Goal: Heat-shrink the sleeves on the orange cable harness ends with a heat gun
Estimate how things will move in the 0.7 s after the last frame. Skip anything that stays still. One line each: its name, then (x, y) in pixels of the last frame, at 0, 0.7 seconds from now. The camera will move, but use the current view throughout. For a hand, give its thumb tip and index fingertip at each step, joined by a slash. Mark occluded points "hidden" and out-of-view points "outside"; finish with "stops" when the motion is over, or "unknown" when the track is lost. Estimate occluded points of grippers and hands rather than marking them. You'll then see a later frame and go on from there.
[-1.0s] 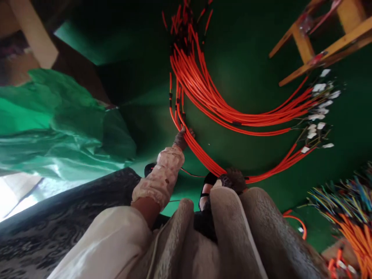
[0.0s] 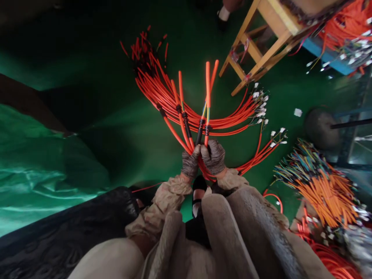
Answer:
left hand: (202, 146)/(200, 147) (214, 162)/(213, 159)

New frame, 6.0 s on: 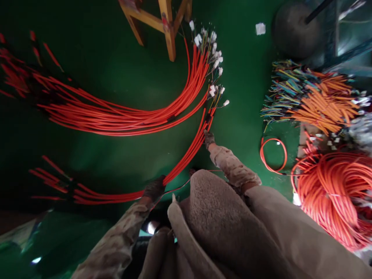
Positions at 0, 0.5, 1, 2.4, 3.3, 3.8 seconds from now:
bundle of orange cable harnesses: (145, 194) (146, 192) (174, 171) (109, 239) stops
bundle of orange cable harnesses: hidden hidden hidden (106, 97) outside hidden
left hand: (163, 184)/(165, 180) (161, 188)/(164, 182) (168, 179)/(172, 171) unknown

